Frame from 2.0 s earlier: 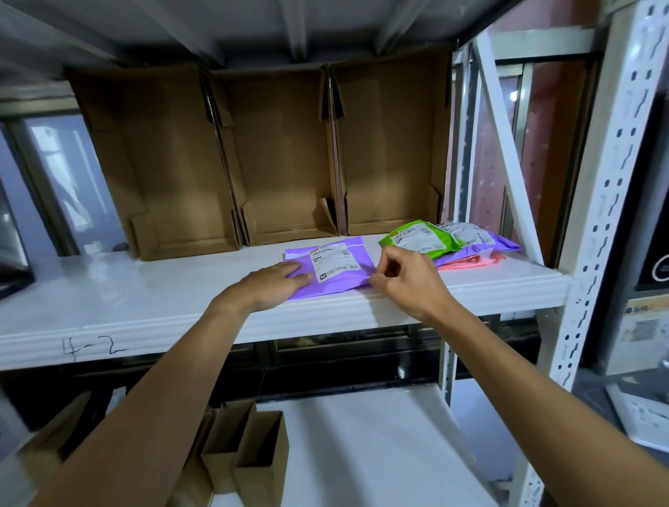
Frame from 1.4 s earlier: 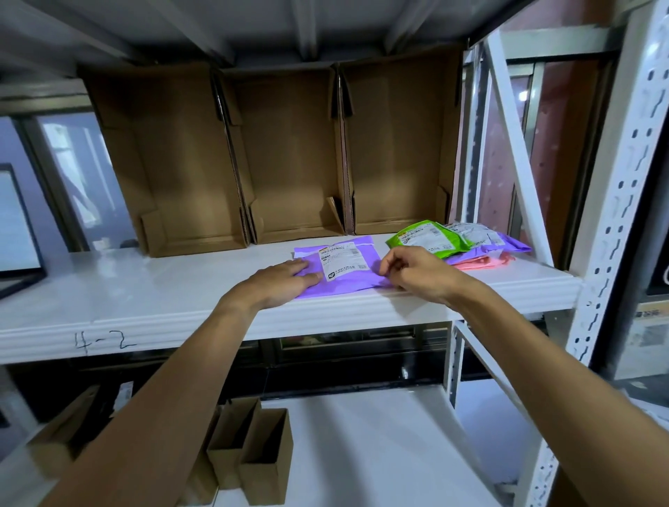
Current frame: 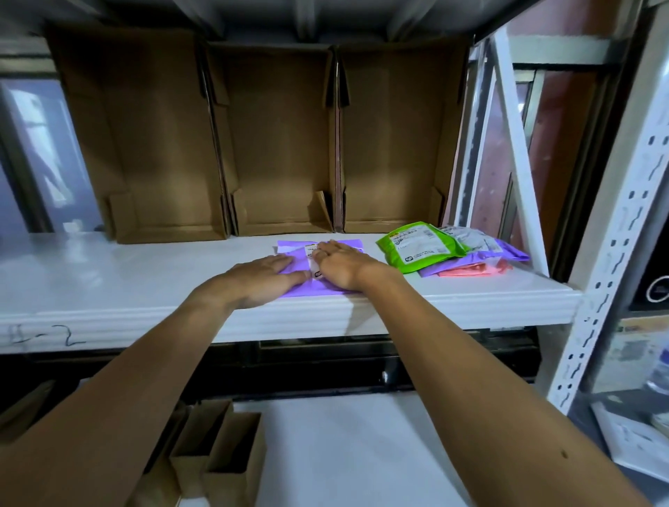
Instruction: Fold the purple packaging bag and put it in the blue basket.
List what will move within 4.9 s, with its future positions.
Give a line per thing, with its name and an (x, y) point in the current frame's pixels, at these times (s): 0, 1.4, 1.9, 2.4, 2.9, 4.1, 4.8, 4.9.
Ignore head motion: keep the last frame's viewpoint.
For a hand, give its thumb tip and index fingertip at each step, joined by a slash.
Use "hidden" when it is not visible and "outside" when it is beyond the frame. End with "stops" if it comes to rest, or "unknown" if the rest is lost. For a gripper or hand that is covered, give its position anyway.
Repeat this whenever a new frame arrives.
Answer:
purple packaging bag with white label: (316, 268) (321, 265) (327, 270) (322, 268) (315, 269) (307, 274) (308, 284) (309, 286)
left hand: (311, 270)/(295, 254) (333, 248)/(331, 236) (337, 253)/(324, 246) (312, 256)/(294, 252) (277, 253)/(274, 255) (300, 249)/(273, 246) (275, 261)/(268, 239) (267, 264)/(267, 241)
right hand: (321, 266)/(319, 254) (337, 257)/(337, 252) (338, 257)/(336, 251) (338, 271)/(337, 260) (338, 261)/(339, 254) (321, 256)/(330, 246) (325, 264)/(347, 241) (323, 265)/(356, 238)

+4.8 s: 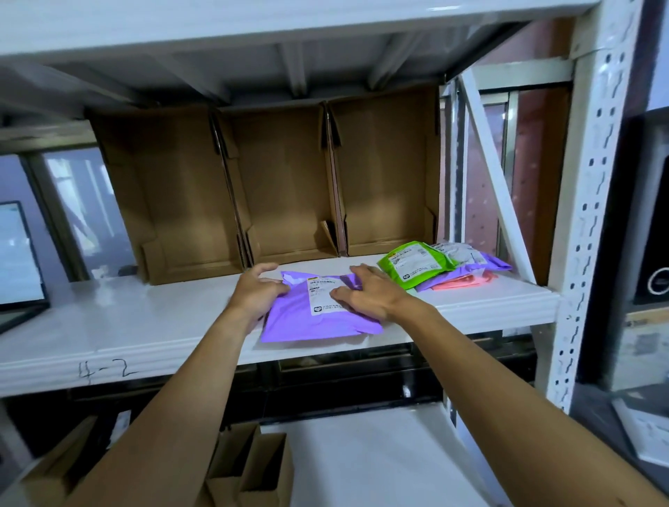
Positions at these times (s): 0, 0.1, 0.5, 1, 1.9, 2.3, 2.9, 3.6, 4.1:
purple packaging bag with white label: (319, 307) (320, 309) (325, 307) (376, 345) (407, 500) outside outside outside outside
left hand: (289, 290)/(281, 271) (282, 294)/(280, 273) (290, 273)/(284, 247) (330, 288)/(329, 271) (375, 502)/(386, 502) outside outside outside outside
right hand: (331, 289)/(349, 266) (329, 290)/(357, 264) (364, 282)/(376, 261) (417, 340)/(397, 331) (438, 479)/(423, 470) outside outside outside outside

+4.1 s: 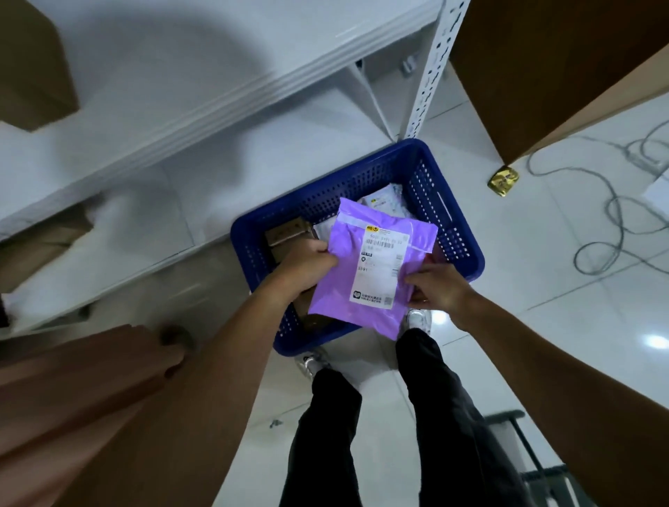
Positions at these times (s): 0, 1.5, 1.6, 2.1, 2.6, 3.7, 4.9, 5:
purple packaging bag with white label: (371, 268) (393, 222) (393, 219) (389, 212) (391, 213) (388, 213) (384, 217) (383, 217)
left hand: (335, 260)/(344, 260) (370, 227)/(372, 229) (371, 224)/(373, 225) (368, 224)/(374, 223) (378, 227)/(369, 216) (387, 213)/(382, 201) (374, 215)/(364, 198) (374, 215)/(364, 197)
right hand: (406, 282)/(402, 280) (415, 216)/(409, 221) (412, 211)/(408, 218) (408, 206)/(405, 206) (403, 219)/(405, 205) (389, 206)/(389, 193) (382, 207)/(379, 189) (382, 207)/(379, 189)

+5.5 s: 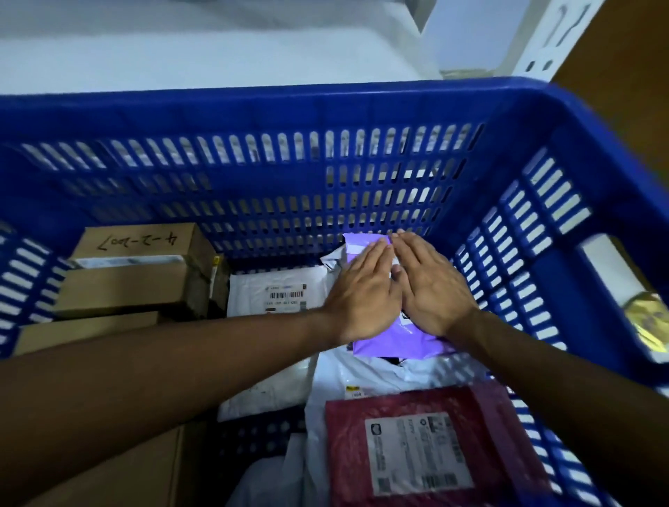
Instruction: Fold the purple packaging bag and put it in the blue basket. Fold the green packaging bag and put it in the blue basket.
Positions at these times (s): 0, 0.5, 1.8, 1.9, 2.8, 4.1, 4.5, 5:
purple packaging bag with white label: (395, 297) (398, 302) (402, 300) (402, 301) (424, 306) hidden hidden hidden
left hand: (394, 271)/(388, 240) (390, 266)/(381, 234) (383, 286)/(364, 244) (387, 290)/(365, 244) (392, 290)/(359, 247) unknown
right hand: (396, 263)/(395, 234) (393, 271)/(390, 234) (397, 273)/(414, 234) (397, 273)/(414, 235) (384, 256)/(399, 224) unknown

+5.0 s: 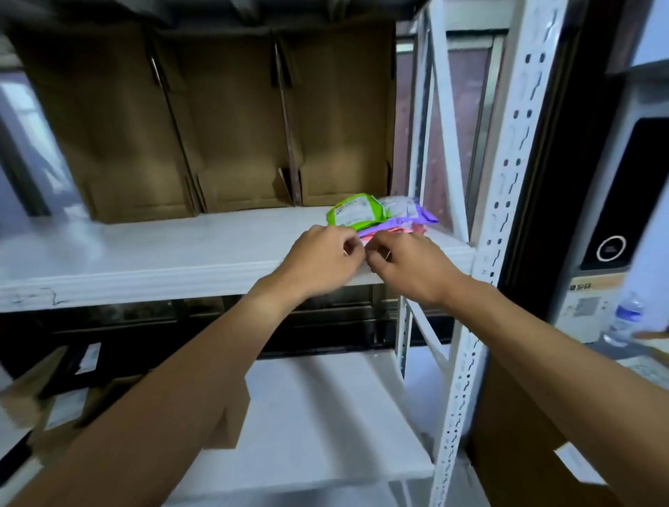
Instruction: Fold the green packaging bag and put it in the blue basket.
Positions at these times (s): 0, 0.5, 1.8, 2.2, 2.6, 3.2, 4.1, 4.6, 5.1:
green packaging bag with white label: (355, 211) (339, 217) (303, 240) (308, 239) (297, 253) (299, 250) (292, 247) (296, 245) (299, 248)
left hand: (358, 247)/(358, 257) (313, 226)/(300, 222) (283, 218)/(294, 214) (299, 231)/(298, 223) (294, 238)/(296, 220) (293, 237)/(294, 227) (270, 233)/(270, 223) (272, 218)/(272, 207) (291, 210)/(294, 222)
right hand: (370, 252)/(369, 258) (337, 221)/(338, 218) (298, 247)/(305, 232) (308, 233)/(307, 231) (270, 209)/(269, 214) (283, 219)/(282, 229) (305, 242)/(306, 240) (311, 230)/(307, 236) (294, 223)/(300, 241)

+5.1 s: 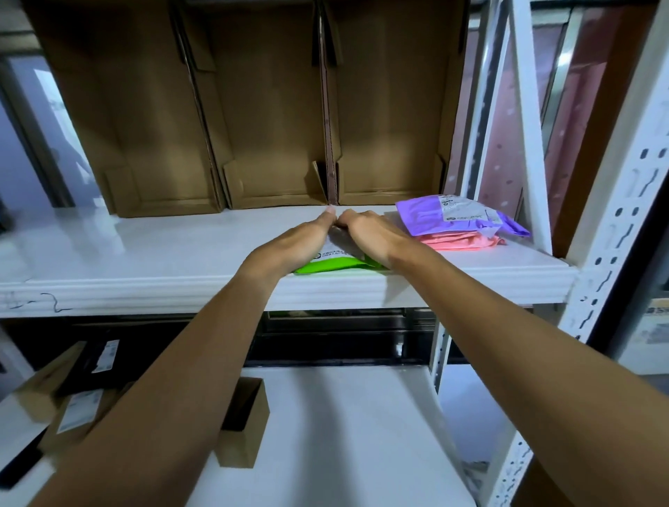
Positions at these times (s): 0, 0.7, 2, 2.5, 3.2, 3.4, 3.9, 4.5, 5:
green packaging bag with white label: (337, 251) (335, 256) (328, 247) (327, 249) (330, 263) (336, 269) (355, 323) (372, 444) outside
left hand: (334, 206)/(333, 221) (322, 231)/(318, 224) (320, 222)/(295, 236) (319, 224)/(302, 249) (315, 234)/(298, 261) (318, 243)/(303, 271) (327, 295)/(322, 298) (343, 416)/(339, 413) outside
right hand: (337, 223)/(343, 245) (330, 242)/(326, 219) (343, 232)/(348, 235) (338, 237)/(354, 241) (344, 246)/(360, 240) (354, 255)/(363, 244) (378, 305)/(381, 268) (400, 435)/(401, 430) outside

